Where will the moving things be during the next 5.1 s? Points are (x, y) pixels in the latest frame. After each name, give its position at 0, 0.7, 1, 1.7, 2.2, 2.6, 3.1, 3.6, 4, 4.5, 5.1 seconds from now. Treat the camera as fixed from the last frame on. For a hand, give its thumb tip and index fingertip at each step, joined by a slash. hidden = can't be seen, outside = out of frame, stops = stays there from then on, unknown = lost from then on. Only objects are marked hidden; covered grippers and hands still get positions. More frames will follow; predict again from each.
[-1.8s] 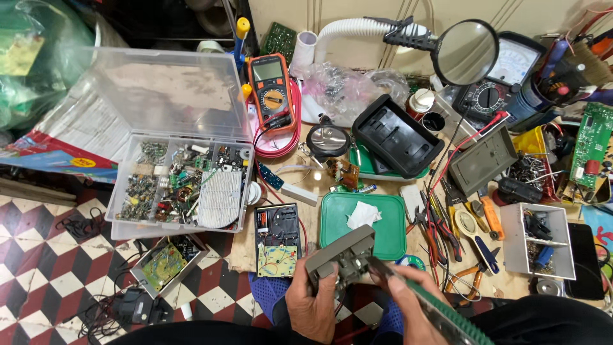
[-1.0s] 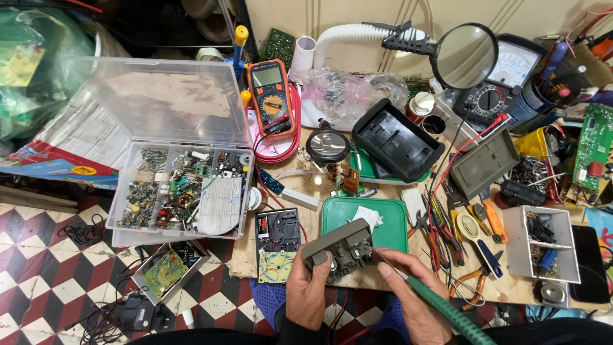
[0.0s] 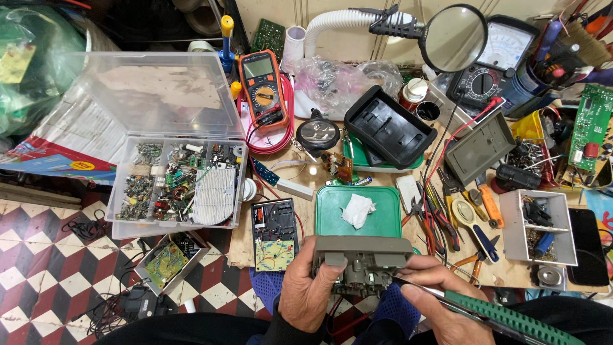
gray plastic device casing: (362, 264) (367, 269) (366, 269) (369, 270) (368, 269) (352, 269) (326, 263) (304, 246) (300, 241) (302, 239) (315, 247)
green utility knife: (493, 315) (489, 317) (483, 317) (477, 319) (487, 319) (524, 321) (582, 317) (394, 220) (343, 208) stops
crumpled white tissue: (358, 210) (358, 210) (358, 210) (358, 210) (358, 210) (358, 210) (358, 210) (358, 210) (358, 210) (357, 197) (338, 224)
left hand: (339, 256)/(345, 243) (343, 262)/(346, 259) (340, 264)/(347, 254) (344, 269)/(349, 254) (344, 267)/(349, 254) (334, 257)/(337, 244) (306, 244)/(305, 231) (284, 240)/(281, 229) (302, 244)/(279, 234) (314, 246)/(299, 234) (325, 260)/(307, 236)
right hand: (406, 288)/(401, 280) (408, 292)/(408, 284) (410, 295)/(408, 286) (407, 299)/(405, 292) (403, 292)/(405, 289) (396, 292)/(392, 288) (396, 282)/(391, 284) (361, 255)/(371, 269) (419, 210)/(416, 209) (357, 201)/(358, 201) (336, 232)/(336, 232)

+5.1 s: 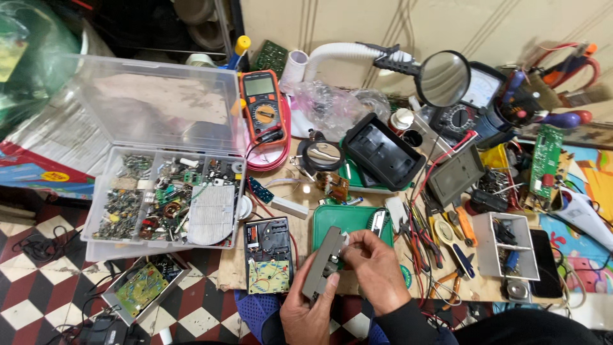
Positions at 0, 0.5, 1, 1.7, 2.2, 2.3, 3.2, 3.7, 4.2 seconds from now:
green utility knife: (377, 226) (377, 226) (377, 226) (377, 226) (377, 226) (377, 226) (377, 226) (374, 239) (421, 238)
crumpled white tissue: (345, 241) (355, 244) (354, 250) (358, 245) (355, 243) (354, 242) (363, 232) (334, 217) (334, 217)
left hand: (335, 276)/(316, 253) (338, 269)/(318, 248) (346, 272)/(327, 248) (340, 268)/(322, 248) (341, 271)/(326, 248) (341, 272)/(327, 249) (335, 273)/(319, 252) (325, 266)/(305, 254) (325, 264)/(314, 251)
right hand: (343, 249)/(344, 249) (355, 248)/(352, 248) (346, 252)/(351, 250) (357, 249)/(357, 247) (354, 243)/(353, 249) (353, 243)/(352, 251) (368, 236)/(358, 233) (357, 249)/(381, 252) (408, 254)/(406, 244)

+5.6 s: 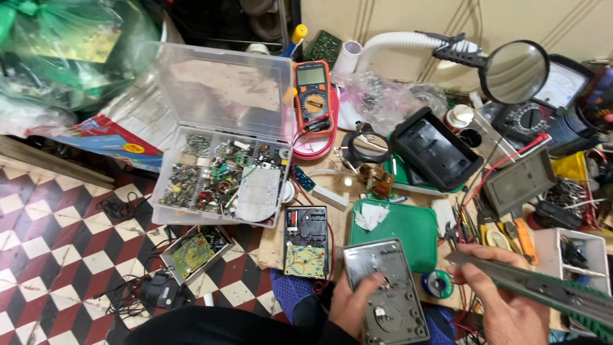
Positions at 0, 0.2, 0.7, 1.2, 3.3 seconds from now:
gray plastic device casing: (385, 292) (389, 285) (382, 249) (385, 256) hidden
green utility knife: (536, 287) (538, 290) (518, 271) (503, 281) (407, 239)
left hand: (378, 276)/(374, 262) (383, 268)/(371, 257) (381, 236)/(368, 224) (375, 235)/(367, 227) unknown
right hand: (470, 261)/(471, 253) (480, 262)/(487, 246) (462, 262)/(455, 265) (451, 252)/(450, 244) (469, 248)/(482, 246)

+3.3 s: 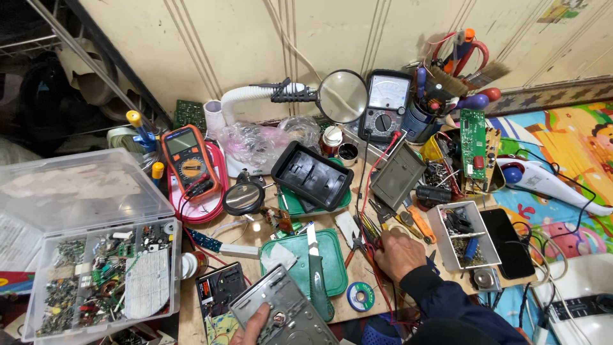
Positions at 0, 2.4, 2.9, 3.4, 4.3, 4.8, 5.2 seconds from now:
red and black long-nose pliers: (374, 236) hidden (335, 339) (350, 334) (348, 308) (332, 334) outside

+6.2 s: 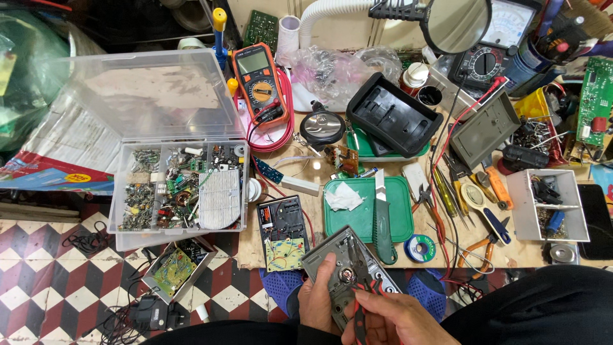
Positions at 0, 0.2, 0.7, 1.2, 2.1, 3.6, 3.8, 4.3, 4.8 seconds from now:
gray plastic device casing: (349, 278) (349, 277) (358, 274) (356, 273) (356, 273) (358, 285) (356, 287) (353, 274) (343, 256)
red and black long-nose pliers: (365, 285) (363, 284) (359, 281) (356, 281) (365, 288) (380, 290) (391, 292) (396, 295) (408, 287)
left hand: (330, 257)/(335, 252) (330, 256)/(337, 257) (334, 259)/(346, 262) (333, 261)/(339, 255) (335, 262)/(338, 250) (342, 259)/(347, 254) (340, 258)/(343, 253) (344, 261)/(344, 248) (344, 263)/(340, 243)
right hand: (357, 290)/(348, 313) (355, 290)/(346, 313) (352, 286)/(340, 304) (351, 288)/(340, 302) (357, 296)/(351, 313) (375, 295)/(374, 319) (384, 311)/(383, 328) (391, 315)/(391, 336) (413, 313)/(402, 287)

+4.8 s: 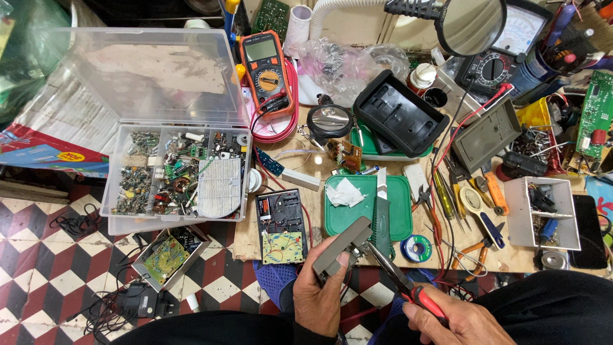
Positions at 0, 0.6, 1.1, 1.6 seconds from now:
right hand: (409, 310)/(399, 285) (404, 315)/(383, 314) (403, 309)/(383, 317) (405, 312)/(387, 326)

